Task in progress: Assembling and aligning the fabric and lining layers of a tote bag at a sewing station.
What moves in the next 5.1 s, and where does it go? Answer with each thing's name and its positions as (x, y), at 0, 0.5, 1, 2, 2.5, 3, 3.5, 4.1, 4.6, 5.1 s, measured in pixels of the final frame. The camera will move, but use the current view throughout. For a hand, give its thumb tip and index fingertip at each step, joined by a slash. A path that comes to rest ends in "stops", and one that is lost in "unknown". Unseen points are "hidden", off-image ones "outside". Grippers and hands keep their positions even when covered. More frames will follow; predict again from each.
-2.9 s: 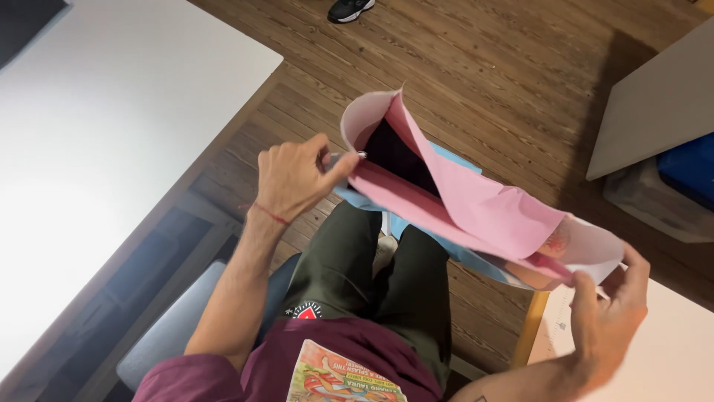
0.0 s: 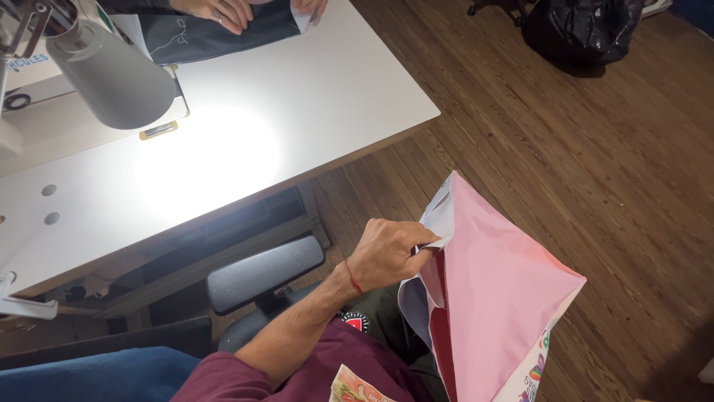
pink, blue and white fabric tote bag: (491, 290) (489, 294) (492, 301) (568, 322) (528, 302) (551, 276) (559, 280) (573, 287) (548, 282) (543, 283)
left hand: (425, 251)/(437, 243) (426, 253)/(437, 247) (445, 215)/(446, 219) (474, 135)/(457, 152) (525, 149)/(515, 139) (495, 141)/(511, 154) (499, 166)/(513, 152) (509, 185)/(510, 158) (542, 193)/(575, 145) (548, 182)/(541, 167)

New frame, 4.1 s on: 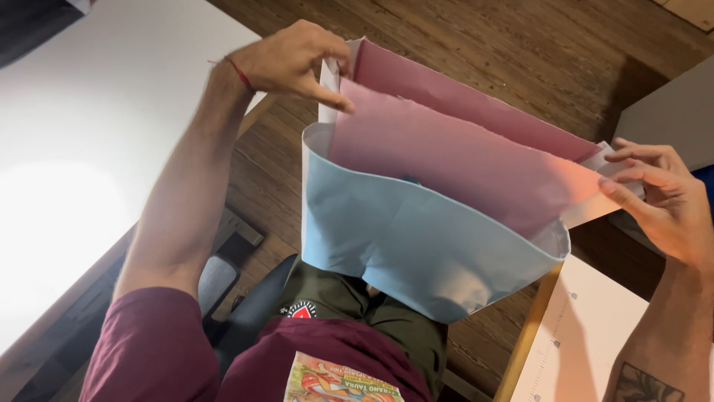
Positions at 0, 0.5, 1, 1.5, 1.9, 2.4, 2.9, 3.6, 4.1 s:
pink, blue and white fabric tote bag: (446, 184) (430, 188) (430, 190) (435, 190) (442, 184) (507, 148) (460, 207) (474, 196) (482, 200)
left hand: (350, 110)/(342, 81) (388, 105)/(399, 43) (397, 92)/(387, 78) (406, 97)/(385, 83) (410, 95)/(396, 85) (442, 62)/(417, 58) (412, 139)/(393, 132) (414, 259)/(407, 258) (410, 253)/(406, 254)
right hand: (606, 189)/(606, 184) (526, 167)/(576, 128) (527, 151)/(542, 149) (537, 150)/(554, 152) (550, 153)/(562, 148) (654, 151)/(659, 152) (573, 204)/(587, 198) unknown

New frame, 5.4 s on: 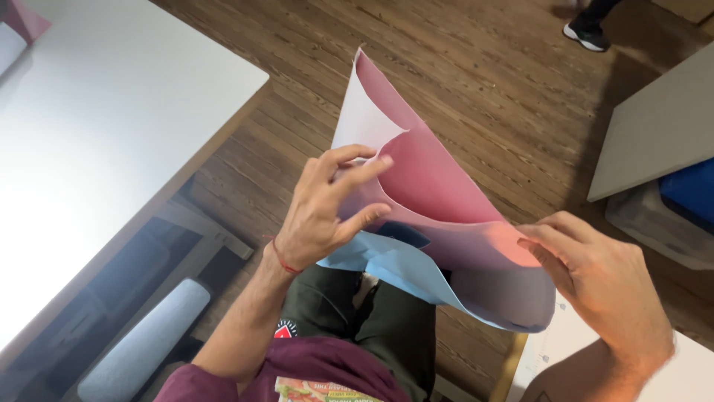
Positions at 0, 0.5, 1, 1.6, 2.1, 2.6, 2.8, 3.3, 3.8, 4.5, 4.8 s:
pink, blue and white fabric tote bag: (418, 212) (440, 217) (445, 201) (448, 206) (428, 220) (422, 248) (434, 244) (490, 282) (608, 348) outside outside
left hand: (389, 212)/(382, 162) (406, 206)/(399, 199) (402, 232)/(391, 230) (418, 278)/(424, 268) (427, 231)/(408, 201) (448, 232)/(480, 236) (501, 190)/(576, 189) (566, 174)/(571, 183) outside outside outside
right hand: (524, 249)/(521, 233) (527, 231)/(527, 198) (466, 276)/(477, 234) (478, 279)/(471, 217) (488, 268)/(489, 250) (480, 324)/(474, 299) (488, 334)/(495, 306) outside outside outside outside

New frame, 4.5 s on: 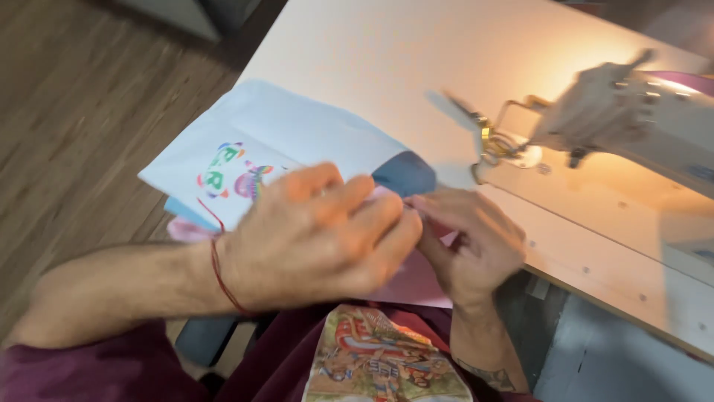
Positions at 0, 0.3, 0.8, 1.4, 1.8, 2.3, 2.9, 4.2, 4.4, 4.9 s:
pink, blue and white fabric tote bag: (296, 168) (293, 187) (318, 194) (328, 175) (311, 181) (297, 184) (293, 187) (250, 222) (250, 225) (253, 219)
left hand: (384, 232)/(373, 222) (367, 284)/(346, 309) (401, 333)/(396, 293) (364, 187)/(383, 168) (346, 192)/(366, 167) (380, 202)/(396, 178) (333, 245)/(348, 237) (314, 170)/(305, 147) (308, 174)/(317, 160) (298, 169)/(311, 170)
right hand: (409, 210)/(426, 197) (417, 254)/(429, 251) (459, 189)/(484, 196) (469, 112)/(500, 111) (468, 214)/(481, 172) (432, 211)/(455, 195) (409, 207)/(418, 166) (351, 171)/(353, 160) (357, 181)/(360, 181) (341, 179)/(341, 153)

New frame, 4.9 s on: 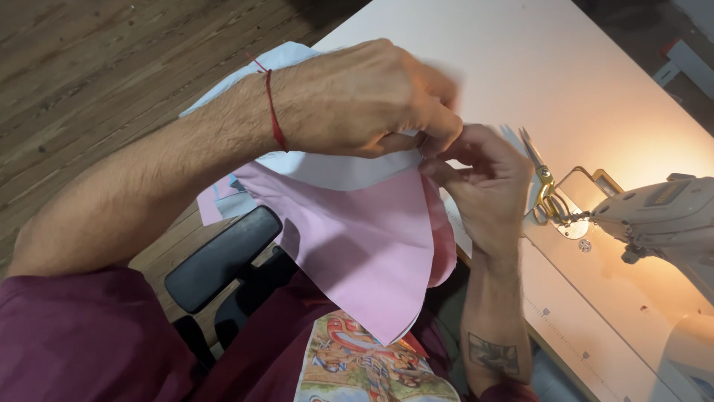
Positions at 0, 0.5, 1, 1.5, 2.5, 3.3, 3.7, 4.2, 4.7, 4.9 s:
pink, blue and white fabric tote bag: (335, 179) (329, 166) (335, 169) (430, 155) (444, 184) (519, 183) (493, 188) (491, 218) (512, 239) (509, 235)
gold-handled scissors: (544, 179) (544, 179) (544, 179) (544, 179) (627, 233) outside stops
left hand: (410, 145)/(423, 151) (442, 146)/(441, 115) (422, 138)/(427, 123) unknown
right hand: (425, 168)/(437, 143) (442, 136)/(450, 132) (436, 149)/(442, 137) (517, 154)/(522, 167) (459, 312)/(463, 312) (589, 300)/(602, 296) (587, 293)/(600, 299) (595, 277)/(601, 269) (617, 298)/(625, 291) (625, 303)/(626, 298)

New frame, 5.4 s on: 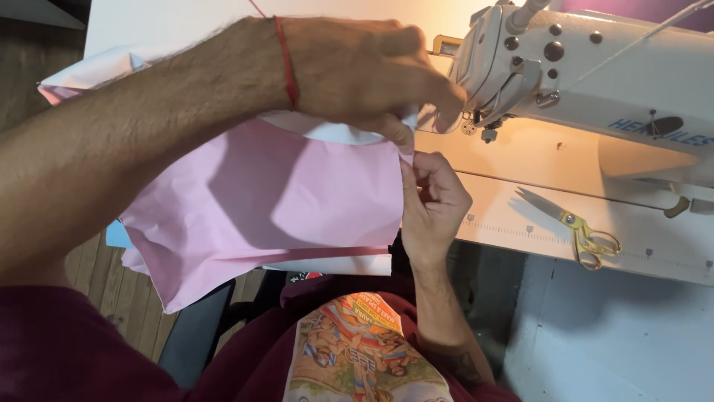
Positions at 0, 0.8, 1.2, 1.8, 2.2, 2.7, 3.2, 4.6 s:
pink, blue and white fabric tote bag: (245, 173) (258, 165) (270, 175) (273, 174) (263, 158) (267, 155) (261, 142) (284, 138)
left hand: (404, 149)/(446, 116) (423, 128)/(437, 110) (421, 120)/(433, 106) (436, 117)/(441, 99) (444, 108)/(449, 87) (451, 106)/(457, 87) (462, 98)/(461, 83) (500, 75)/(502, 62)
right hand: (403, 165)/(404, 163) (419, 148)/(417, 146) (422, 144)/(423, 150) (436, 152)/(442, 149) (412, 183)/(412, 157) (420, 179)/(430, 146) (422, 184)/(432, 146) (434, 172)/(457, 130)

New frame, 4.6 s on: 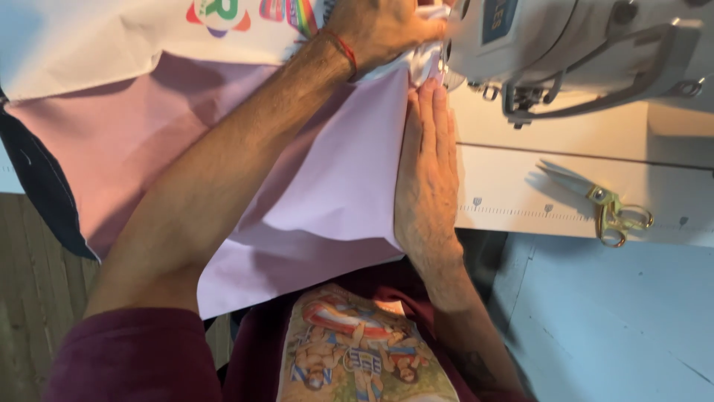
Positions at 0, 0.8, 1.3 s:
left hand: (440, 27)/(439, 14) (458, 15)/outside (426, 104)/(428, 69)
right hand: (400, 140)/(418, 88) (402, 144)/(425, 87) (433, 138)/(446, 120)

